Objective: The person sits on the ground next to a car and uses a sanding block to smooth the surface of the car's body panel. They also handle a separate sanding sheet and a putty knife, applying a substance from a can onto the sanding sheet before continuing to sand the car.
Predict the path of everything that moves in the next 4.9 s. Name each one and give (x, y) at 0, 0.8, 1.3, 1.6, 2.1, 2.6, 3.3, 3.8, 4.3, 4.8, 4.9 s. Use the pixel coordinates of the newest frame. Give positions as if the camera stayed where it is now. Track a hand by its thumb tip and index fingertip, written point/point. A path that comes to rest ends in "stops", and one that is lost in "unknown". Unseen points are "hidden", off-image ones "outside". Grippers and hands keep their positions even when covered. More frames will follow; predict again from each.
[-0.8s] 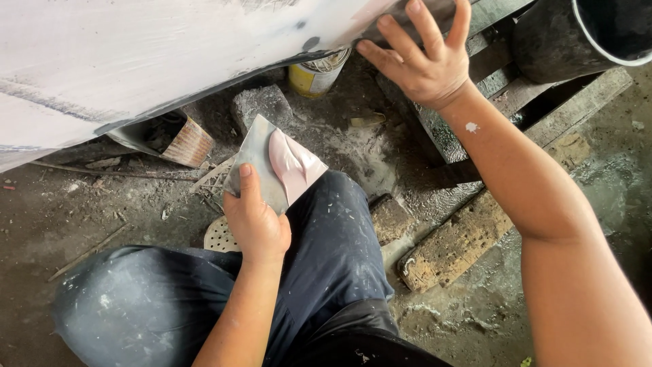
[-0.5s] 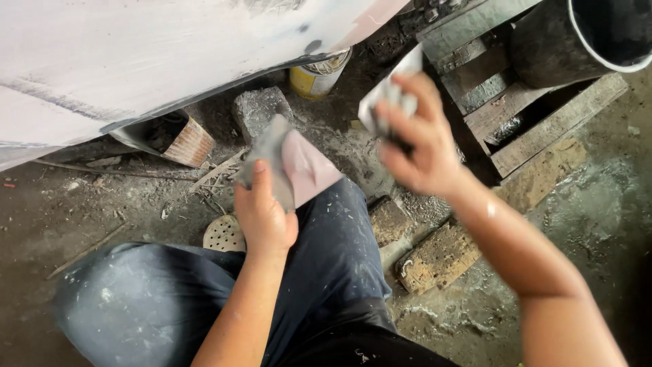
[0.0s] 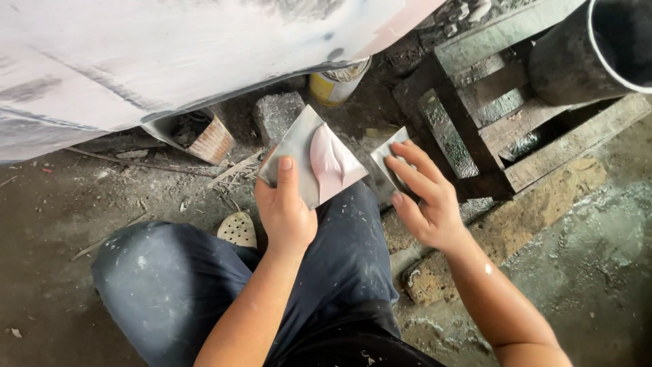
metal plate with pink putty mound: (312, 160) (289, 152) (290, 150) (273, 166) (307, 172) (324, 181) (372, 187) (364, 233) (344, 284) (331, 281) (330, 284)
flat metal putty spreader: (392, 166) (422, 62) (361, 163) (345, 150) (337, 191) (373, 207) (394, 237) (459, 179) (443, 173) (416, 189) (428, 201)
left hand: (286, 160)/(300, 142) (257, 151)/(260, 138) (253, 154)/(258, 126) (244, 171)/(253, 147) (305, 183)/(305, 157) (298, 167)/(312, 154) (363, 168)/(364, 161) (365, 206)/(363, 209) (346, 254)/(340, 260) (335, 250)/(327, 256) (335, 252)/(326, 257)
right hand: (392, 201)/(382, 167) (396, 115)/(378, 94) (367, 179)/(352, 144) (351, 177)/(328, 148) (355, 225)/(321, 208) (372, 227)/(366, 190) (393, 257)/(401, 222) (458, 186)/(475, 173) (426, 179)/(457, 166) (401, 212)/(431, 191) (410, 211)/(438, 195)

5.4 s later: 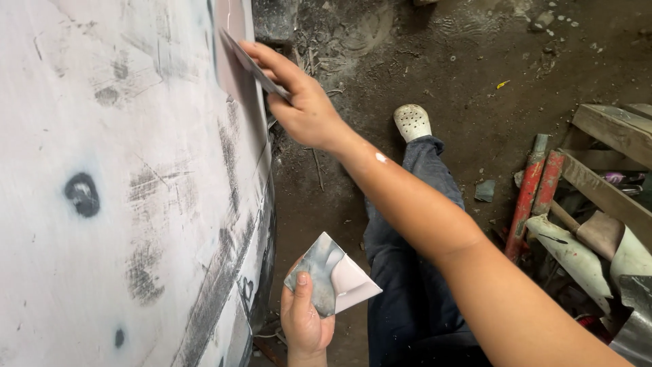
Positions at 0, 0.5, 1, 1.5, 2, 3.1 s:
metal plate with pink putty mound: (331, 277) (331, 283) (332, 283) (305, 245) (328, 200) (313, 193)
flat metal putty spreader: (255, 67) (258, 25) (250, 69) (328, 155) (420, 178) (438, 183)
left hand: (301, 274)/(315, 252) (300, 280)/(315, 260) (303, 280)/(318, 260) (273, 251)/(291, 220) (305, 208)/(321, 178) (281, 214)/(302, 175)
right hand: (274, 95)/(251, 40) (266, 47)/(246, 11) (268, 102)/(241, 47) (335, 189)/(316, 141) (417, 225)/(404, 193) (407, 235)/(407, 204)

